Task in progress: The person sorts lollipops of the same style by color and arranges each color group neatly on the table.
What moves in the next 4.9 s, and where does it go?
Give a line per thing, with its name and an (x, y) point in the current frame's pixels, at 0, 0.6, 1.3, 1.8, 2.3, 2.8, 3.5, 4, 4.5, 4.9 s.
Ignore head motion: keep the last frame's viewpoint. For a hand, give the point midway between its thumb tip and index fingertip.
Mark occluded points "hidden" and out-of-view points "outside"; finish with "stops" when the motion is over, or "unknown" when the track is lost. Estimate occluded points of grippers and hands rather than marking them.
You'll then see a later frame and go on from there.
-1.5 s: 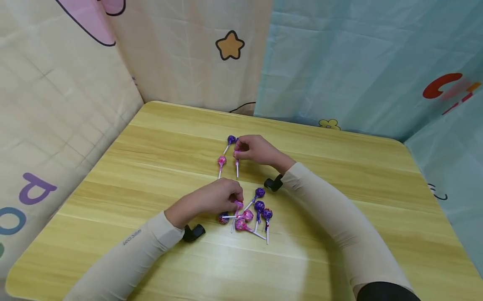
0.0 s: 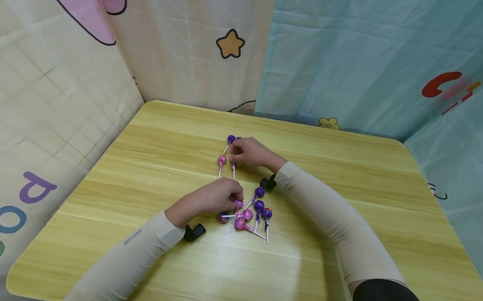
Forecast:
right hand: (229, 157) (242, 151) (236, 157) (233, 161) (231, 160) (246, 156) (261, 202) (265, 216) stops

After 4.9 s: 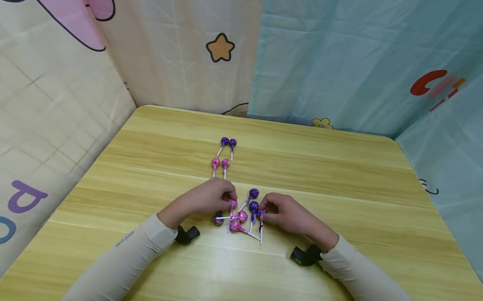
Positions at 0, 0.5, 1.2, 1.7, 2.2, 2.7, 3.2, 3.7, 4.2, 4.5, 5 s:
pink lollipop: (232, 212) (233, 204) (233, 182) (236, 168) (235, 167) (235, 166) (236, 168) (236, 169) (236, 169) (236, 170) (235, 164)
left hand: (232, 207) (232, 200) (232, 176) (234, 163) (235, 162) (235, 161) (235, 163) (235, 164) (235, 164) (236, 162) (240, 167)

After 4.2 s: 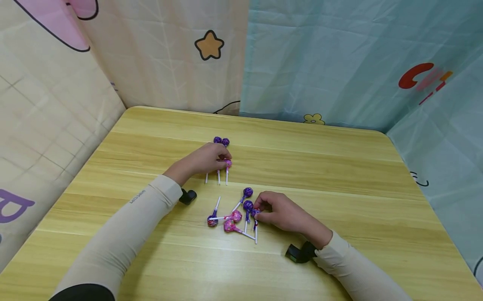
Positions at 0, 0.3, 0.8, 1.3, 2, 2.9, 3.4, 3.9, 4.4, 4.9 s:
purple lollipop: (256, 222) (255, 223) (256, 223) (256, 223) (256, 222) (262, 190) (251, 152) (236, 145) (234, 147) (233, 148)
left hand: (228, 163) (229, 161) (233, 167) (246, 187) (246, 192) stops
right hand: (253, 215) (253, 215) (253, 215) (253, 215) (253, 215) (259, 182) (250, 144) (234, 137) (231, 141) (231, 141)

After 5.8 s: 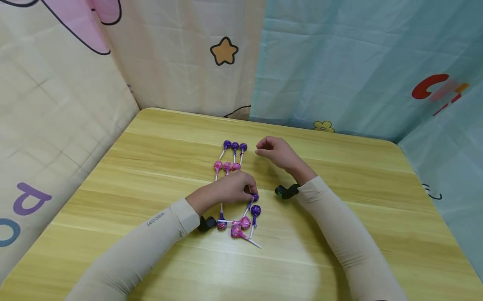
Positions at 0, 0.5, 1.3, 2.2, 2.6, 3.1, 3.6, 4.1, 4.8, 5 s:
purple lollipop: (251, 204) (251, 204) (250, 205) (251, 205) (251, 205) (250, 191) (251, 180) (255, 171) (256, 150) (255, 150)
left hand: (252, 199) (253, 200) (252, 199) (252, 198) (252, 198) (252, 185) (253, 173) (256, 164) (256, 144) (255, 143)
right hand: (255, 150) (262, 176) (255, 211) (254, 213) stops

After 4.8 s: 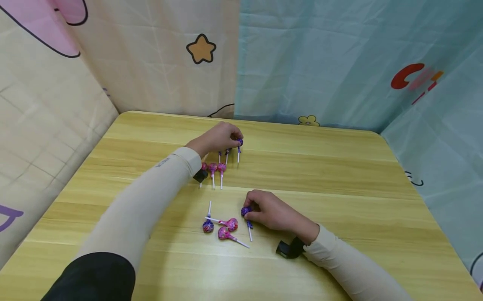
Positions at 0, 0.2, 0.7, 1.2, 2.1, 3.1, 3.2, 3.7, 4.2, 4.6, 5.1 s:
purple lollipop: (248, 221) (248, 221) (248, 221) (249, 220) (248, 221) (247, 221) (247, 221) (247, 221) (246, 218) (248, 192) (248, 162)
left hand: (240, 142) (239, 142) (238, 145) (239, 145) (240, 150) (232, 213) (232, 217) (233, 226) stops
right hand: (243, 215) (243, 215) (242, 215) (243, 214) (242, 214) (242, 215) (242, 215) (242, 215) (243, 211) (245, 186) (245, 155)

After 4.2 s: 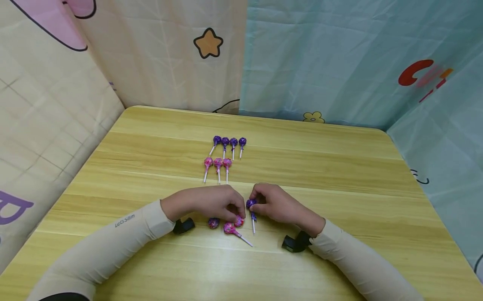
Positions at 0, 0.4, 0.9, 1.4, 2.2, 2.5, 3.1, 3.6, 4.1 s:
purple lollipop: (253, 213) (255, 188) (254, 158) (252, 150) stops
right hand: (249, 206) (252, 181) (251, 151) (249, 142) stops

